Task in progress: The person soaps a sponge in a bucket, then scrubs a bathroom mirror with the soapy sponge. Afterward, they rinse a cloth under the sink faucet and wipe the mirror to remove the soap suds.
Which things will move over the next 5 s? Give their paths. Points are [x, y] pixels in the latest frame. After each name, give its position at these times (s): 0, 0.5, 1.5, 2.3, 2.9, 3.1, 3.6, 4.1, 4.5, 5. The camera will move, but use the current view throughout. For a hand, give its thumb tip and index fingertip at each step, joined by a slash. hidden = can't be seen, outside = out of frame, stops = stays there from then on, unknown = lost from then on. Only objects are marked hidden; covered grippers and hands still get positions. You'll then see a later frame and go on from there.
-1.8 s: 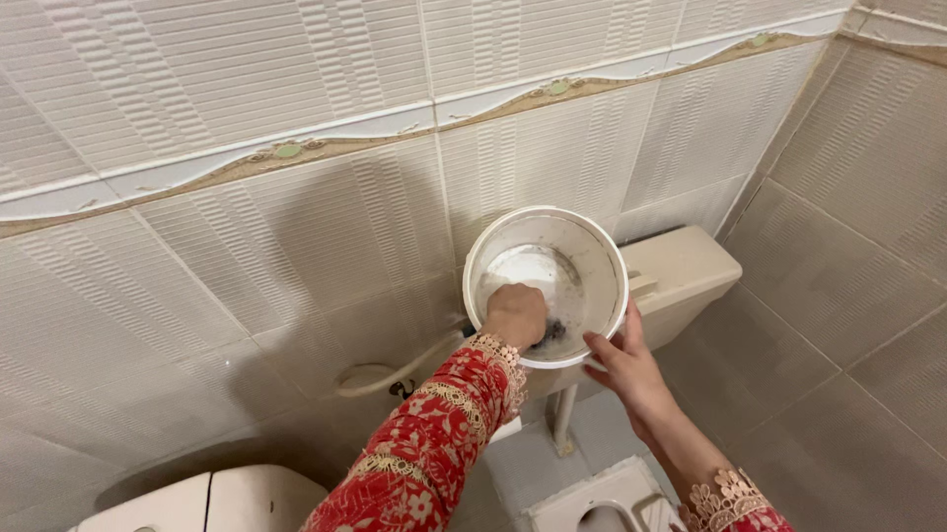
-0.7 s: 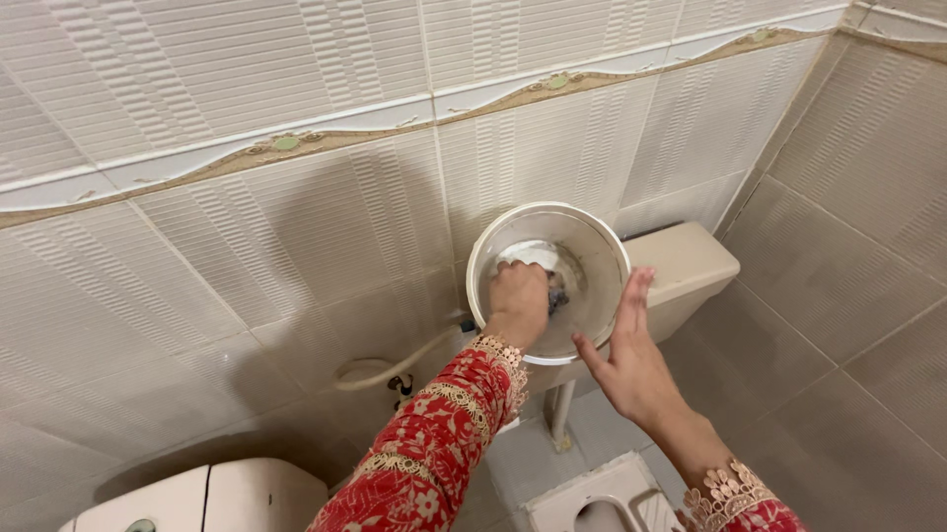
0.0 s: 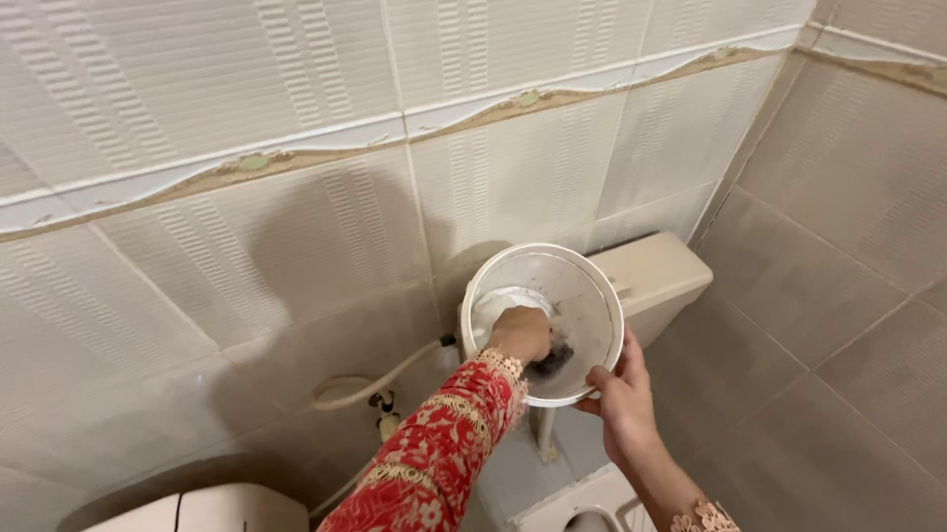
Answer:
white plastic bucket: [542, 325] [586, 281] [543, 319] [563, 290] [553, 251] [553, 251] [553, 251] hidden hidden hidden
orange sponge with grey steel wool: [552, 356] [550, 297] [554, 255] [585, 189] [607, 162] [670, 148] [810, 254] outside outside hidden
left hand: [538, 345]/[535, 338] [563, 298]/[558, 288] [538, 245]/[541, 250] [563, 185]/[578, 183] [583, 167]/[590, 160] [644, 152]/[654, 145] [778, 248]/[791, 256] outside outside unknown
right hand: [591, 372]/[612, 321] [636, 336]/[675, 276] [601, 324]/[628, 287] [612, 300]/[654, 289] [645, 277]/[676, 256] [671, 290]/[699, 268] [833, 365]/[857, 340] outside unknown

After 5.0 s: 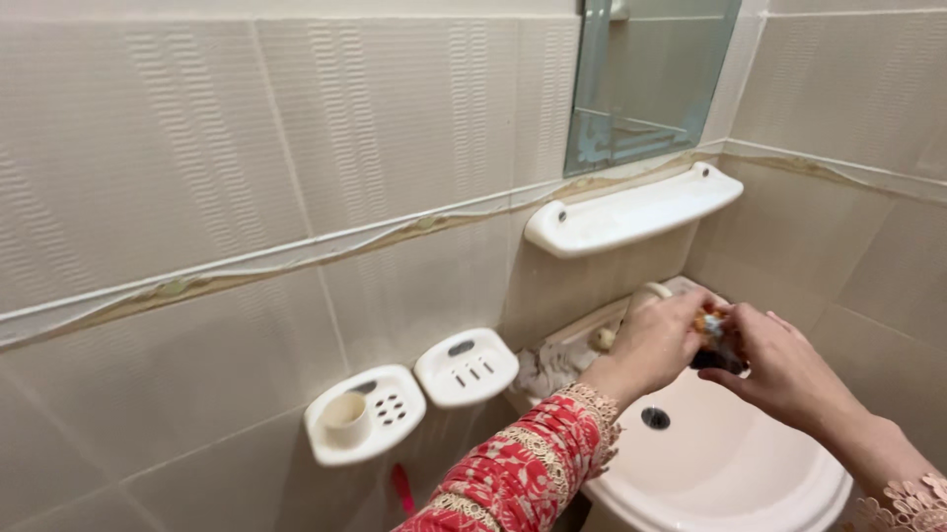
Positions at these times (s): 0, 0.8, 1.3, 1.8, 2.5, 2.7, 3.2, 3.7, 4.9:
orange sponge with grey steel wool: [715, 334] [689, 191] [679, 114] [662, 113] [683, 136] [653, 119] [687, 147] [703, 87] [687, 155]
left hand: [699, 330]/[712, 304] [643, 192]/[662, 167] [623, 138]/[643, 93] [628, 128]/[646, 91] [620, 134]/[640, 92] stops
right hand: [705, 379]/[727, 334] [671, 208]/[704, 168] [663, 128]/[705, 88] [646, 135]/[670, 101] [675, 147]/[704, 124] [644, 147]/[657, 114] [674, 160]/[698, 134] [691, 107]/[711, 73] [674, 162]/[702, 135]

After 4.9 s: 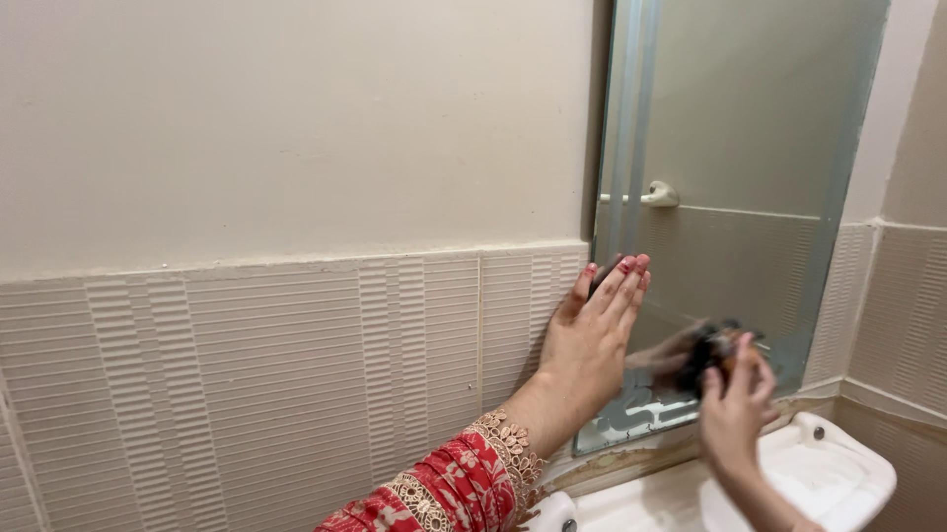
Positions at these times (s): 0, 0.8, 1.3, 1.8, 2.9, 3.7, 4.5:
orange sponge with grey steel wool: [729, 355] [743, 354] [700, 306] [707, 387] [678, 310] [645, 407] [654, 399]
right hand: [710, 364]/[750, 325] [728, 367]/[767, 332] [690, 336]/[707, 289] [692, 404]/[723, 366] [668, 347]/[681, 299] [618, 450]/[610, 412] [644, 445]/[634, 409]

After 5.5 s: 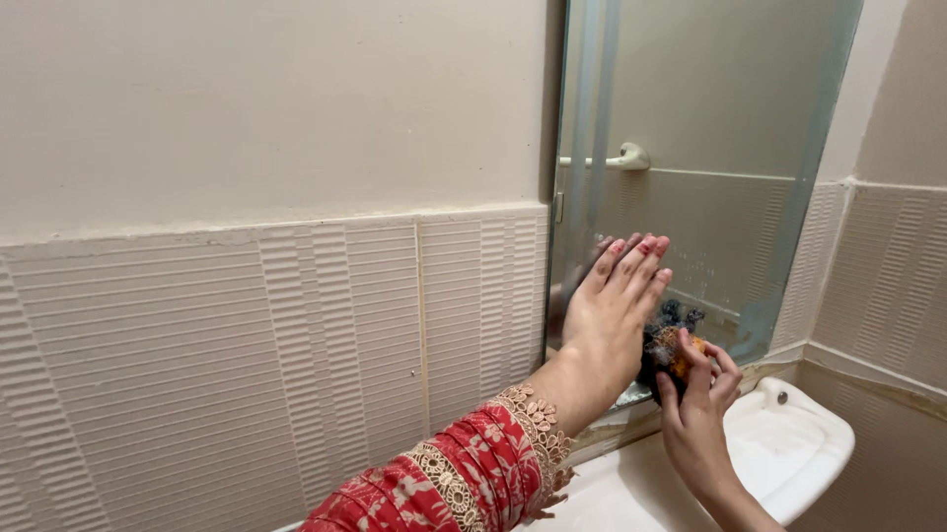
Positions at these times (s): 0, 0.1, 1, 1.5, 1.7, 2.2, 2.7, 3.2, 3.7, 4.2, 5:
orange sponge with grey steel wool: [678, 349] [681, 348] [706, 259] [762, 339] [773, 300] [715, 284] [773, 209] [761, 332] [729, 244] [763, 279] [757, 345]
right hand: [662, 377]/[683, 334] [668, 374]/[688, 333] [694, 293]/[703, 248] [756, 339]/[788, 324] [764, 297]/[801, 279] [711, 316]/[724, 273] [766, 236]/[791, 191] [745, 343]/[779, 313] [719, 281]/[733, 234] [757, 286]/[797, 254] [747, 343]/[788, 323]

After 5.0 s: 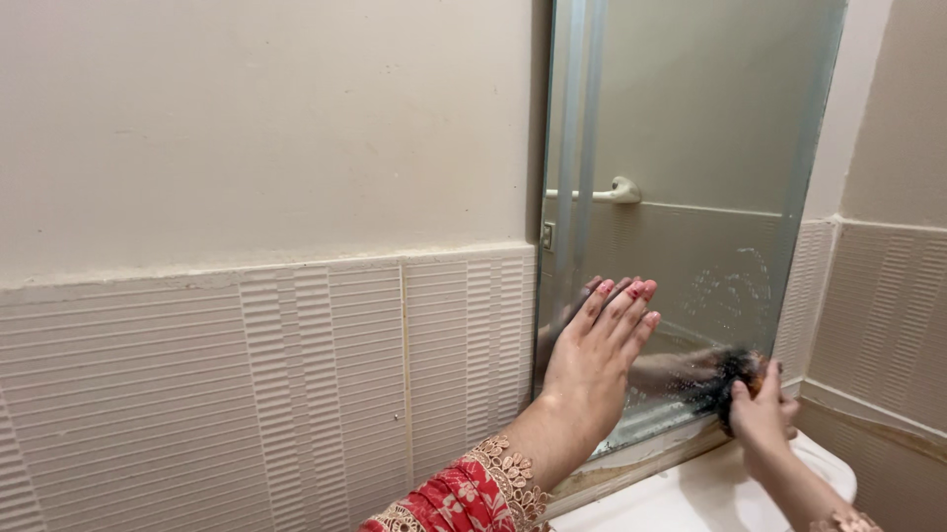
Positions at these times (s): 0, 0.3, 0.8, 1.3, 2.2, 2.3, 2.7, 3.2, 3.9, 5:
orange sponge with grey steel wool: [747, 384] [675, 347] [784, 246] [720, 209] [672, 285] [691, 231] [671, 246] [700, 198] [648, 279] [723, 166]
left hand: [620, 378]/[654, 311] [621, 373]/[652, 309] [613, 373]/[646, 299] [615, 374]/[644, 301] [600, 375]/[629, 301] [603, 362]/[627, 282] [594, 364]/[616, 281] [578, 351]/[616, 269] [625, 327]/[584, 250] [641, 318]/[614, 239]
right hand: [737, 382]/[776, 361] [663, 383]/[682, 329] [776, 260]/[810, 235] [709, 252]/[723, 206] [663, 336]/[672, 289] [682, 273]/[694, 221] [670, 299]/[671, 250] [691, 236]/[703, 183] [636, 336]/[625, 301] [710, 197]/[733, 144]

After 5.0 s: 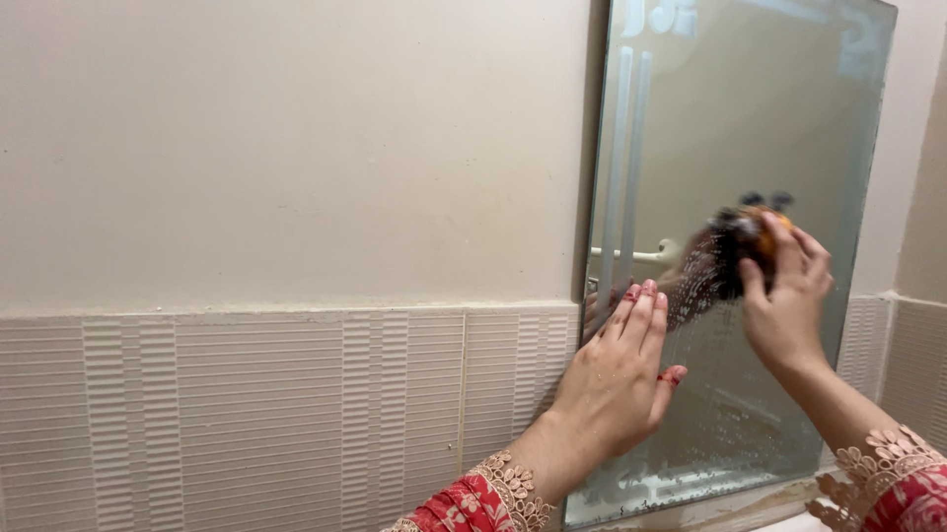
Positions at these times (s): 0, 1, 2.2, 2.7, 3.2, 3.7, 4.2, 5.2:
orange sponge with grey steel wool: [758, 236] [774, 336] [697, 333] [795, 346] [788, 278] [775, 390] [837, 338] [651, 322]
left hand: [678, 368]/[653, 297] [671, 371]/[655, 302] [677, 374]/[658, 306] [682, 381]/[665, 311] [714, 391]/[699, 322] [705, 390]/[691, 321] [699, 396]/[688, 329] [599, 351]/[607, 285]
right hand: [746, 263]/[766, 217] [762, 354]/[793, 314] [689, 374]/[691, 333] [783, 364]/[812, 333] [779, 308]/[794, 268] [766, 404]/[798, 374] [826, 350]/[860, 319] [638, 377]/[623, 340]

